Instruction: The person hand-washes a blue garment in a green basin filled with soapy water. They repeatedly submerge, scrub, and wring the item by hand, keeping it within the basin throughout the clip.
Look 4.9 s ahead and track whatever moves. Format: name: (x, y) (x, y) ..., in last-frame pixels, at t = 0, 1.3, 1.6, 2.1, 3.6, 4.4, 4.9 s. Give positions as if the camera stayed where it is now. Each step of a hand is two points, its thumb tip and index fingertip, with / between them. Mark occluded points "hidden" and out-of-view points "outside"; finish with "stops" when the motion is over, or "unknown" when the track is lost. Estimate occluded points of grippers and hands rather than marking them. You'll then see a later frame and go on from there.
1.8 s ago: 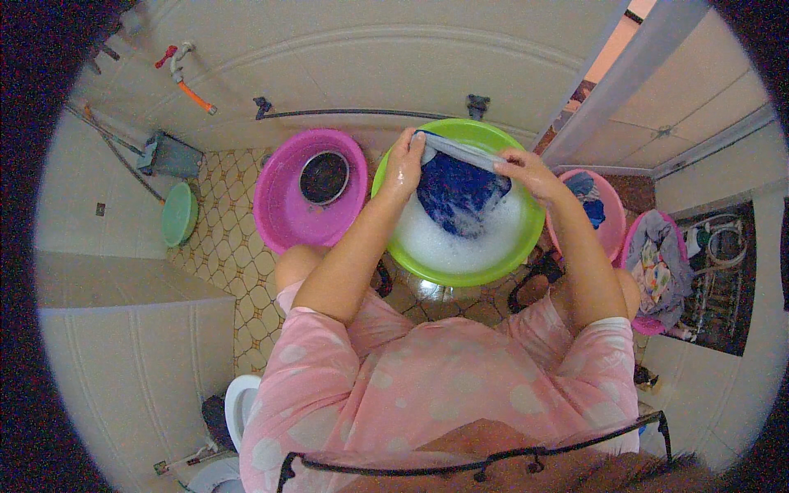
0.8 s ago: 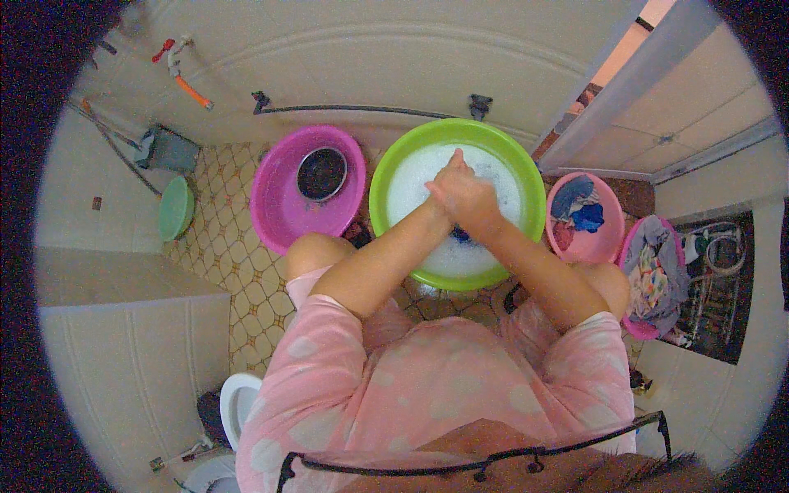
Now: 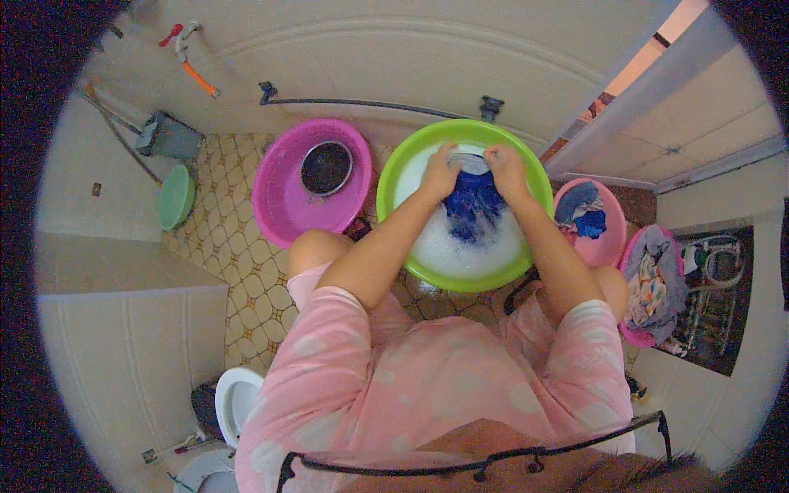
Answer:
blue garment with grey band: (472, 198) (469, 224) (461, 234) (466, 204) (456, 231) (472, 213) (465, 207)
left hand: (455, 162)/(451, 152) (467, 167)/(481, 169) (470, 169)/(484, 173) (450, 169)/(442, 167) (463, 159)/(477, 165) (468, 165)/(484, 172) (461, 168)/(465, 173)
right hand: (484, 155)/(486, 154) (448, 171)/(462, 168) (445, 179)/(457, 186) (479, 162)/(487, 163) (443, 180)/(452, 172) (478, 160)/(477, 157) (486, 160)/(481, 161)

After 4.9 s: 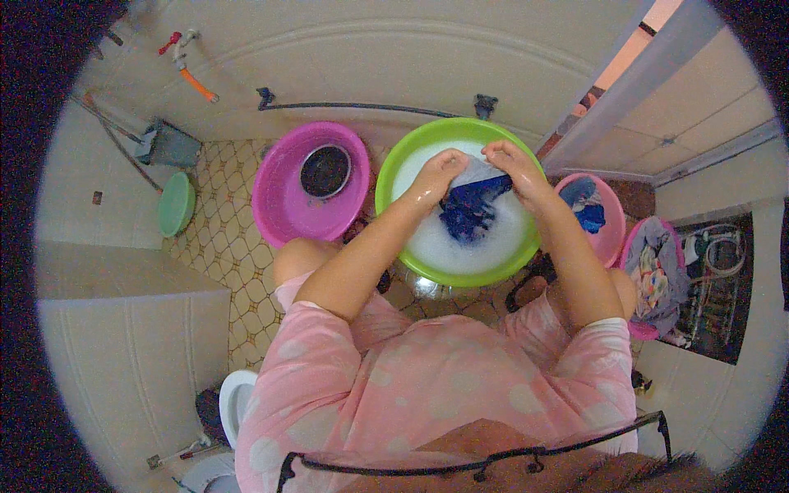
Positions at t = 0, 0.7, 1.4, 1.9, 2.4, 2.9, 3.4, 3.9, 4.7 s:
blue garment with grey band: (471, 200) (461, 194) (447, 200) (447, 202) (475, 187) (476, 192) (468, 197) (480, 197) (461, 205)
left hand: (467, 161)/(471, 167) (446, 144)/(453, 143) (437, 152)/(446, 153) (431, 152)/(446, 156) (447, 156)/(463, 161) (468, 166)/(478, 170) (465, 157)/(468, 162) (475, 176)/(475, 180) (450, 178)/(449, 165)
right hand: (492, 154)/(486, 155) (492, 174)/(495, 174) (474, 188)/(465, 192) (472, 183)/(467, 184) (528, 155)/(527, 154) (510, 168)/(508, 161) (482, 179)/(475, 172) (503, 153)/(492, 148) (475, 175)/(477, 168)

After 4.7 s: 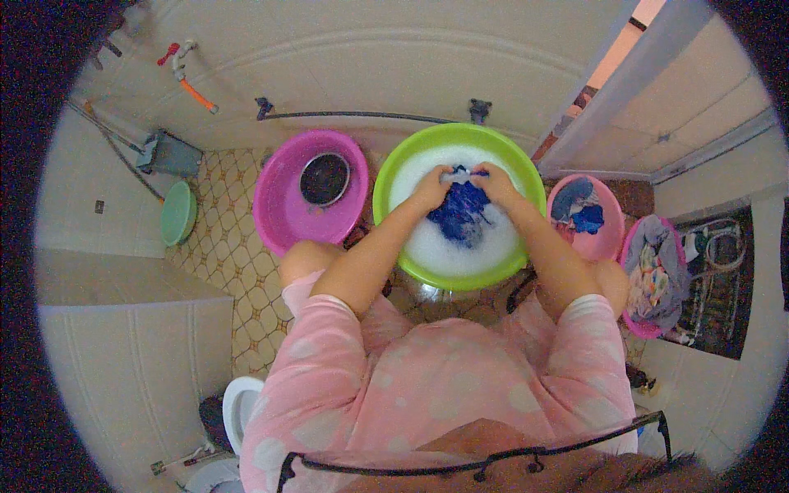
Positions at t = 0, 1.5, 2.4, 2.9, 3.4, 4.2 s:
blue garment with grey band: (462, 207) (461, 217) (458, 228) (467, 223) (460, 202) (465, 219)
left hand: (451, 181)/(450, 167) (452, 167)/(463, 176) (451, 162)/(470, 169) (468, 148)/(482, 158) (441, 153)/(428, 152) (459, 141)/(480, 152)
right hand: (477, 177)/(478, 170) (468, 210)/(470, 208) (444, 184)/(445, 180) (454, 158)/(458, 159) (465, 169)/(469, 167) (458, 164)/(461, 170)

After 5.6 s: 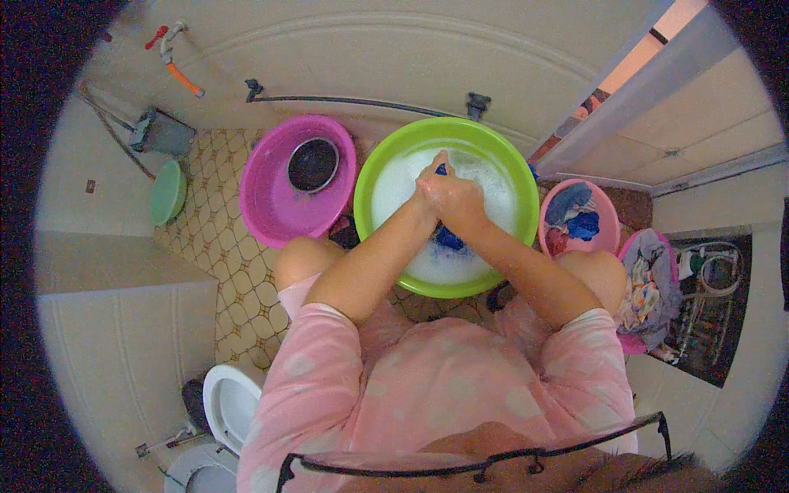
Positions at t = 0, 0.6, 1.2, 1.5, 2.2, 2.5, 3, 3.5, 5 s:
blue garment with grey band: (448, 229) (459, 225) (453, 203) (461, 208) (450, 226) (461, 223) (462, 195) (456, 192) (465, 202)
left hand: (447, 157)/(465, 162) (456, 157)/(464, 166) (426, 155)/(434, 163) (446, 160)/(448, 170) (449, 149)/(456, 164) (462, 154)/(472, 155) (454, 142)/(472, 149) (448, 140)/(460, 145) (466, 146)/(482, 155)
right hand: (435, 181)/(439, 180) (447, 164)/(458, 161) (465, 161)/(469, 161) (463, 168)/(470, 162) (438, 178)/(444, 180) (452, 164)/(455, 163) (470, 140)/(467, 141) (472, 154)/(460, 162) (470, 142)/(477, 142)

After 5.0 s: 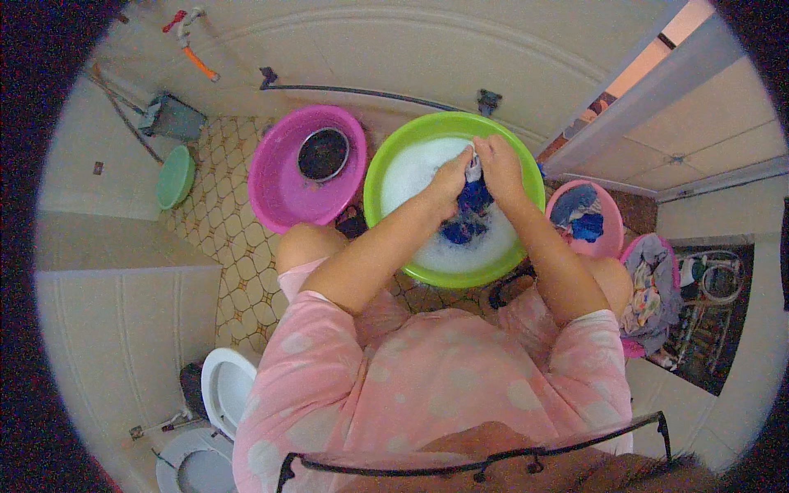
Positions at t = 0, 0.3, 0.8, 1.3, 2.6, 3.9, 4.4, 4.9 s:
left hand: (470, 149)/(486, 158) (462, 141)/(467, 146) (447, 191)/(450, 184) (439, 204)/(434, 192) (457, 162)/(479, 167) (455, 157)/(468, 167) (424, 151)/(434, 161) (438, 180)/(441, 171)
right hand: (474, 146)/(481, 144) (461, 176)/(467, 169) (497, 152)/(497, 136) (469, 166)/(464, 166) (454, 168)/(460, 161) (465, 164)/(469, 162) (462, 199)/(454, 196) (463, 200)/(470, 191)

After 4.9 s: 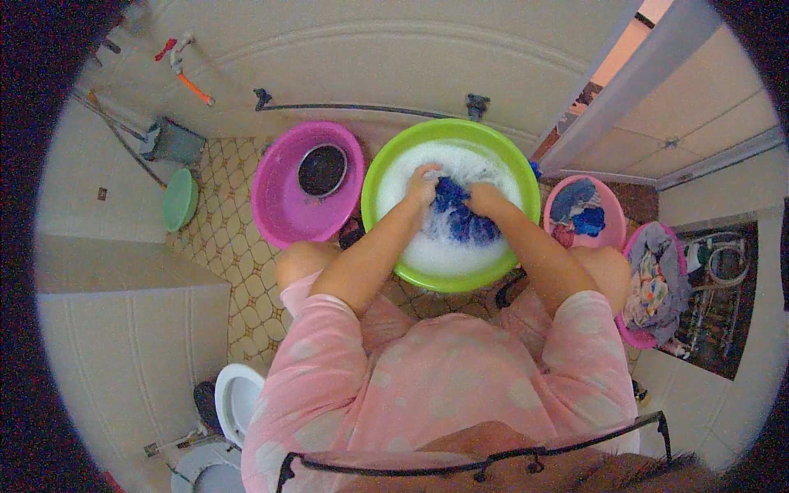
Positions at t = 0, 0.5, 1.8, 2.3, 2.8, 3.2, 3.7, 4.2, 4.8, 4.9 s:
blue garment with grey band: (460, 212) (436, 185) (459, 194) (456, 219) (462, 204) (458, 217) (464, 200) (461, 189) (455, 180) (457, 181)
left hand: (438, 181)/(440, 172) (441, 156)/(457, 162) (443, 164)/(442, 162) (447, 154)/(461, 163) (439, 166)/(428, 155) (440, 158)/(458, 166) (447, 143)/(454, 149) (433, 154)/(427, 139) (439, 142)/(441, 138) (434, 148)/(433, 140)
right hand: (464, 200)/(470, 191) (428, 199)/(434, 195) (466, 176)/(472, 169) (439, 183)/(446, 182) (466, 189)/(474, 181) (444, 181)/(449, 172) (464, 165)/(467, 160) (485, 159)/(481, 160) (480, 178)/(478, 165) (485, 160)/(487, 148)

